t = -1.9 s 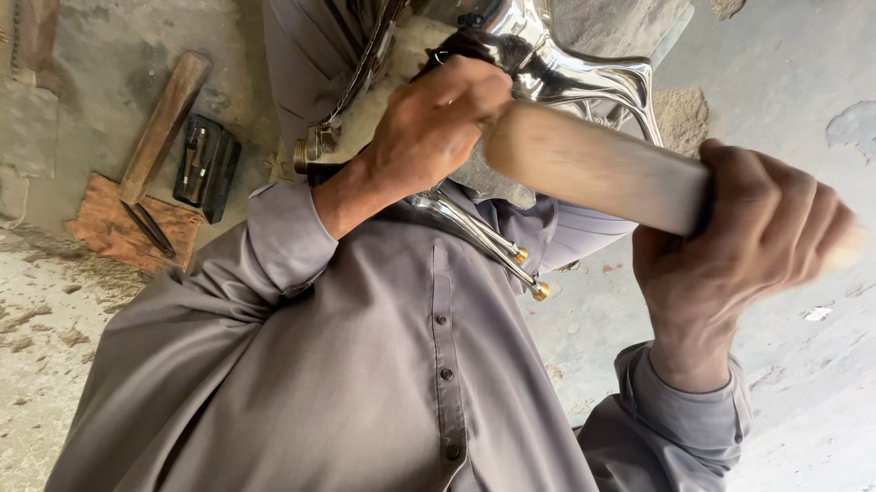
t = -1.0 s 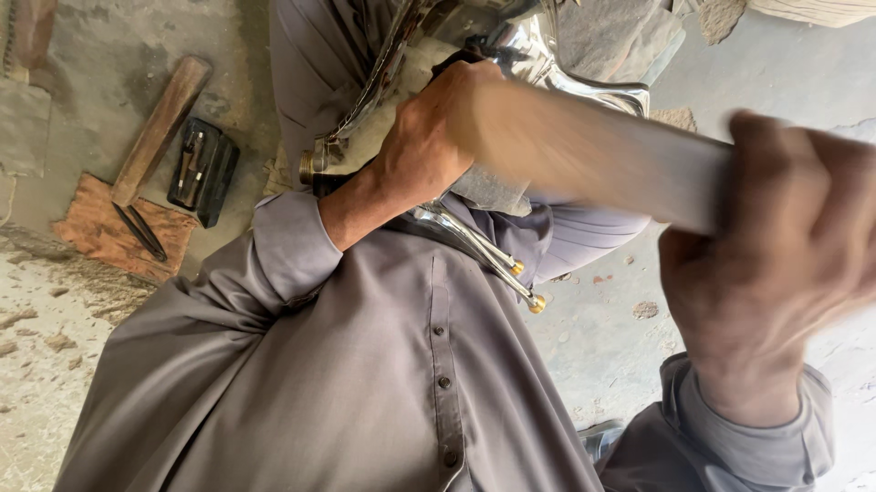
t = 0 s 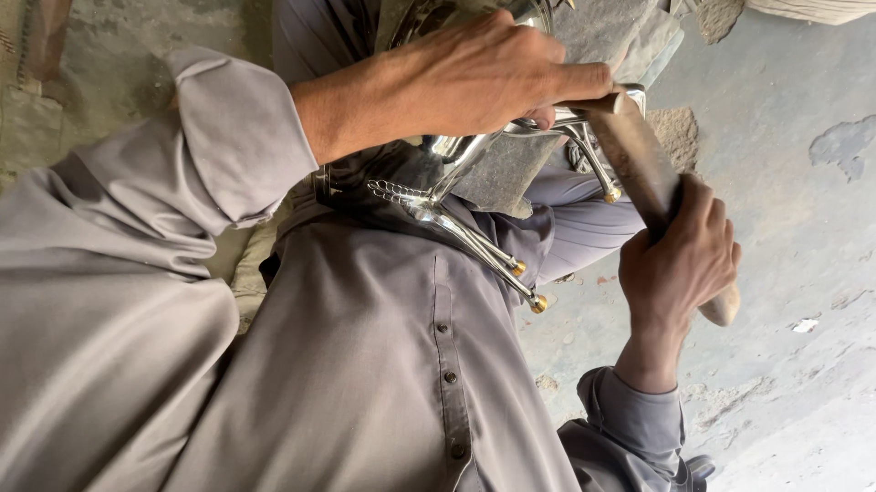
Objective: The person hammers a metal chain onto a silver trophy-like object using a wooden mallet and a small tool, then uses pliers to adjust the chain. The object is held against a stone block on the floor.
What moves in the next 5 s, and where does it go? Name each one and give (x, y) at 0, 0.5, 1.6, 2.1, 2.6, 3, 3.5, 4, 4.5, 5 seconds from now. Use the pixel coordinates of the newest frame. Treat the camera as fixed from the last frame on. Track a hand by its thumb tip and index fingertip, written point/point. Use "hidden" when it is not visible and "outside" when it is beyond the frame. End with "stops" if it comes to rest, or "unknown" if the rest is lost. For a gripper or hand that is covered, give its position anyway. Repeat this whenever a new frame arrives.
wooden mallet stick: (660, 202) (707, 177) (722, 134) (737, 189) (741, 183) (741, 187) (683, 203) (744, 176) (814, 161) (738, 167)
small wooden-handled chisel: (586, 104) (581, 103) (497, 115) (502, 127) (507, 121) (587, 125) (602, 113) (601, 113) (577, 110) (486, 106)
left hand: (558, 103)/(597, 74) (541, 94)/(579, 76) (530, 123)/(506, 103) (491, 132)/(503, 104) (513, 127)/(511, 99) (553, 111)/(578, 102) (573, 123)/(609, 87) (564, 112)/(598, 85) (544, 122)/(575, 94) (517, 109)/(502, 92)
right hand: (670, 216)/(683, 193) (672, 198)/(704, 180) (760, 127)/(753, 122) (748, 163)/(767, 132) (753, 166)/(771, 137) (756, 232)/(780, 179) (709, 221)/(717, 175) (728, 207)/(771, 154) (813, 175)/(807, 122) (785, 182)/(785, 138)

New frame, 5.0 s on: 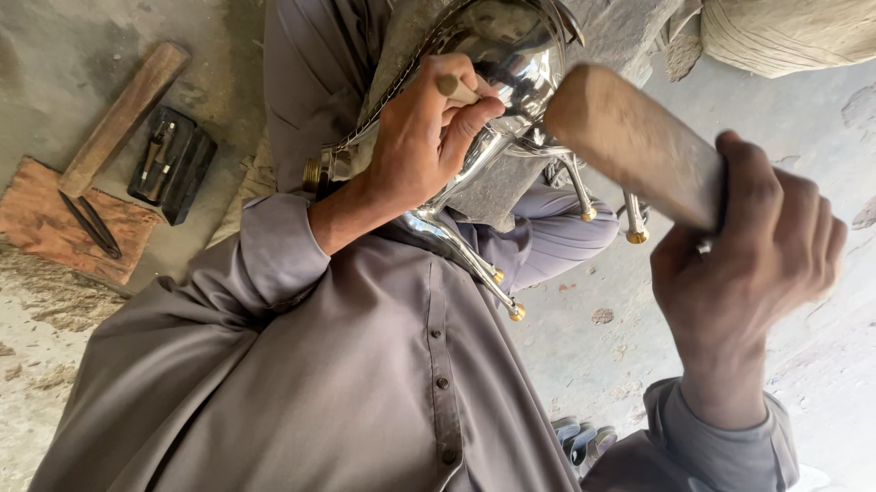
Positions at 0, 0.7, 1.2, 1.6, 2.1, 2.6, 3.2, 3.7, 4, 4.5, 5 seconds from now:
wooden mallet stick: (691, 178) (693, 191) (737, 190) (692, 208) (716, 180) (705, 202) (709, 146) (700, 225) (772, 181) (676, 209) (799, 188)
small wooden-handled chisel: (465, 96) (530, 114) (574, 127) (596, 136) (572, 118) (538, 123) (497, 130) (498, 139) (536, 131) (610, 128) (617, 126)
left hand: (496, 101)/(482, 83) (482, 120)/(488, 107) (539, 121)/(559, 110) (563, 130)/(583, 104) (541, 104)/(563, 97) (529, 148)/(529, 128) (531, 142)/(507, 128) (511, 166)/(508, 144) (541, 153)/(542, 122) (574, 132)/(601, 98) (574, 106)/(609, 90)
right hand: (729, 195)/(733, 155) (764, 207)/(741, 137) (748, 249)/(758, 175) (650, 240)/(684, 202) (758, 200)/(756, 161) (784, 222)/(800, 164) (769, 141)/(757, 120) (730, 182)/(750, 133) (808, 237)/(823, 157) (707, 233)/(709, 197) (722, 213)/(806, 171)

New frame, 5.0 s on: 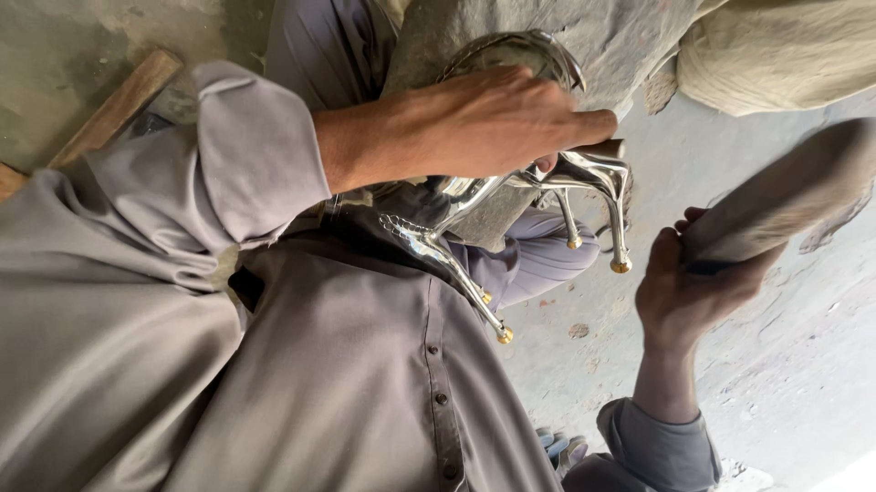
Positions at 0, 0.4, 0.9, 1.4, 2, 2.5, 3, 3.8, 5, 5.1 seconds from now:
wooden mallet stick: (753, 216) (754, 176) (715, 225) (712, 150) (682, 159) (677, 175) (647, 179) (668, 179) (664, 145) (683, 131)
small wooden-handled chisel: (595, 149) (581, 121) (540, 131) (499, 140) hidden hidden (482, 86) (497, 62) (515, 70) (510, 68)
left hand: (556, 128)/(589, 115) (547, 126)/(575, 105) (532, 174)/(529, 149) (531, 161)/(513, 141) (502, 141)/(500, 127) (469, 138)/(461, 122) (494, 113)/(492, 82) (500, 94)/(491, 63) (512, 102)/(519, 66) (507, 99)/(508, 68)
right hand: (686, 235)/(760, 202) (747, 233)/(770, 173) (788, 223)/(767, 183) (763, 146)/(758, 139) (743, 138)/(725, 80) (718, 162)/(735, 112) (662, 183)/(669, 147) (681, 185)/(691, 136) (679, 148)/(689, 99) (687, 154)/(723, 83)

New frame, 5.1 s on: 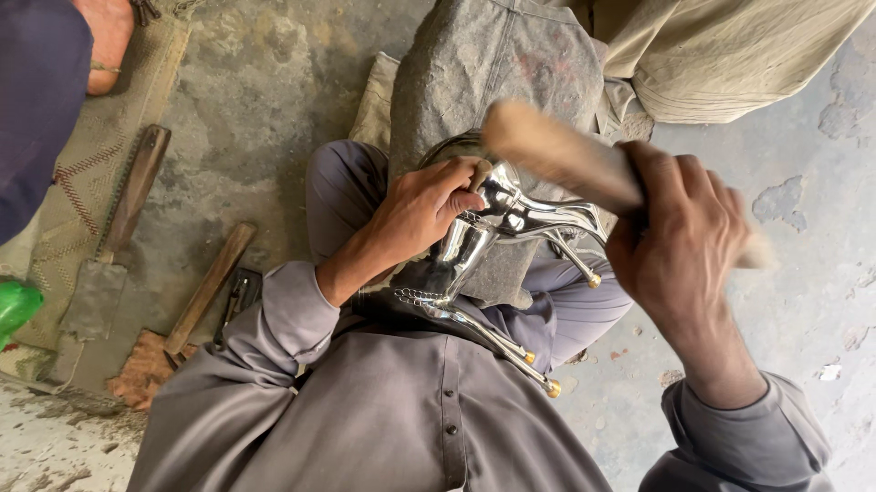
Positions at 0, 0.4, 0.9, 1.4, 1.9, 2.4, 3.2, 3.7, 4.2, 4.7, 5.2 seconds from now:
wooden mallet stick: (623, 184) (634, 187) (519, 145) (571, 171) (662, 153) (591, 155) (602, 230) (700, 357) hidden hidden hidden
small wooden-handled chisel: (479, 178) (444, 192) (417, 197) (437, 202) (489, 180) (452, 184) (336, 203) (324, 235) (327, 233) (351, 223) (374, 251)
silver horse-shaped trophy: (449, 239) (449, 239) (449, 239) (449, 239) (449, 239) (449, 239) (449, 239) (449, 239) (449, 239) (448, 231) (473, 245)
left hand: (485, 199)/(477, 178) (463, 192)/(449, 189) (445, 200)/(430, 191) (468, 203)/(456, 195) (491, 204)/(491, 174) (470, 201)/(454, 194) (354, 202)/(340, 196) (342, 234)/(332, 236) (343, 228)/(340, 229) (363, 219)/(375, 225) (383, 255)/(396, 258)
right hand: (638, 199)/(632, 144) (619, 169)/(602, 150) (554, 144)/(520, 107) (609, 156)/(583, 133) (644, 204)/(669, 158) (613, 136)/(592, 122) (591, 266)/(616, 227) (667, 339)/(708, 344) (650, 328)/(663, 317) (640, 204)/(610, 216) (657, 149)/(619, 192)

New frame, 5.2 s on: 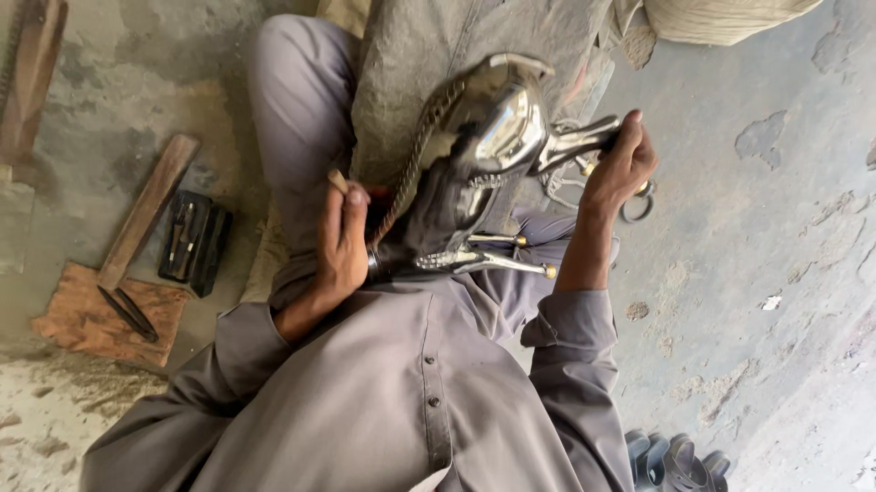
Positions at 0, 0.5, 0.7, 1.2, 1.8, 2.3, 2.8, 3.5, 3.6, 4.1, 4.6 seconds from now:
small wooden-handled chisel: (341, 183) (372, 208) (357, 213) (257, 127) (125, 123) hidden hidden hidden hidden hidden hidden
silver horse-shaped trophy: (458, 175) (458, 182) (453, 202) (432, 184) (447, 189) (447, 189) (447, 189) (447, 189) (447, 189) (447, 189) (481, 189)
black metal plier-like dividers: (129, 314) (129, 314) (129, 314) (129, 314) (129, 314) (129, 314) (85, 327) (57, 225) (271, 191) (583, 254) (598, 239)
left hand: (352, 188)/(366, 193) (382, 211)/(384, 217) (366, 215)/(367, 223) (256, 129)/(271, 140) (161, 127)/(166, 115) (263, 283)/(255, 282) (118, 309)/(57, 306) (79, 251)/(92, 252) (260, 239)/(253, 238) (471, 246)/(463, 186) (525, 219)/(496, 119)
right hand: (658, 77)/(611, 125) (645, 115)/(646, 111) (651, 246)/(674, 247) (498, 362)/(498, 366) (456, 322)/(493, 318) (620, 290)/(665, 295) (587, 259)/(616, 244) (621, 289)/(625, 265) (515, 298)/(513, 247) (569, 260)/(588, 234) (580, 252)/(604, 201)

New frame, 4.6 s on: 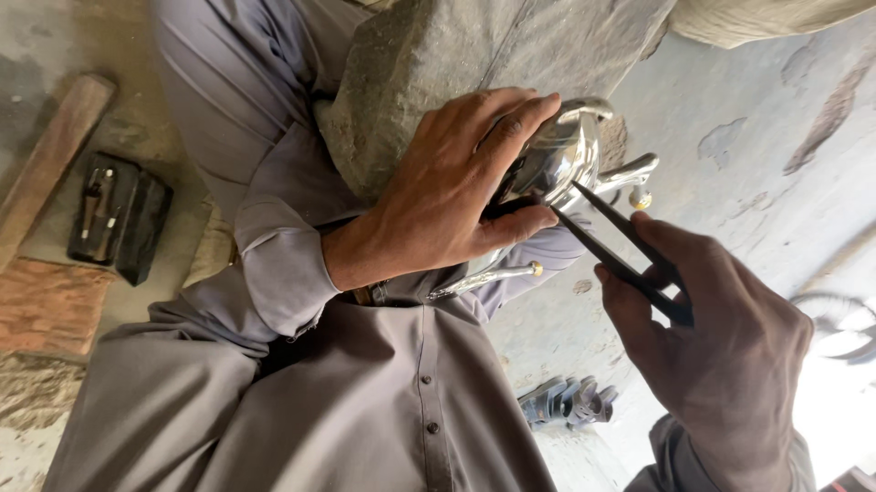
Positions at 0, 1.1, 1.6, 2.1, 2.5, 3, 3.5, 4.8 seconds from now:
silver horse-shaped trophy: (513, 184) (521, 201) (526, 201) (538, 210) stops
black metal plier-like dividers: (630, 257) (685, 258) (676, 251) (592, 221) (623, 262) (654, 266) (621, 260) (620, 225)
left hand: (553, 222)/(548, 107) (588, 242)/(572, 131) (588, 243)/(572, 131) (576, 258)/(557, 127) (576, 271)/(562, 136) (581, 274)/(562, 140) (580, 247)/(558, 135) (584, 272)/(561, 133)
right hand: (609, 269)/(645, 221) (652, 261)/(674, 214) (661, 248)/(666, 202) (612, 273)/(636, 241) (653, 302)/(649, 282) (704, 333)/(659, 256) (638, 302)/(631, 236) (630, 256)/(610, 199)

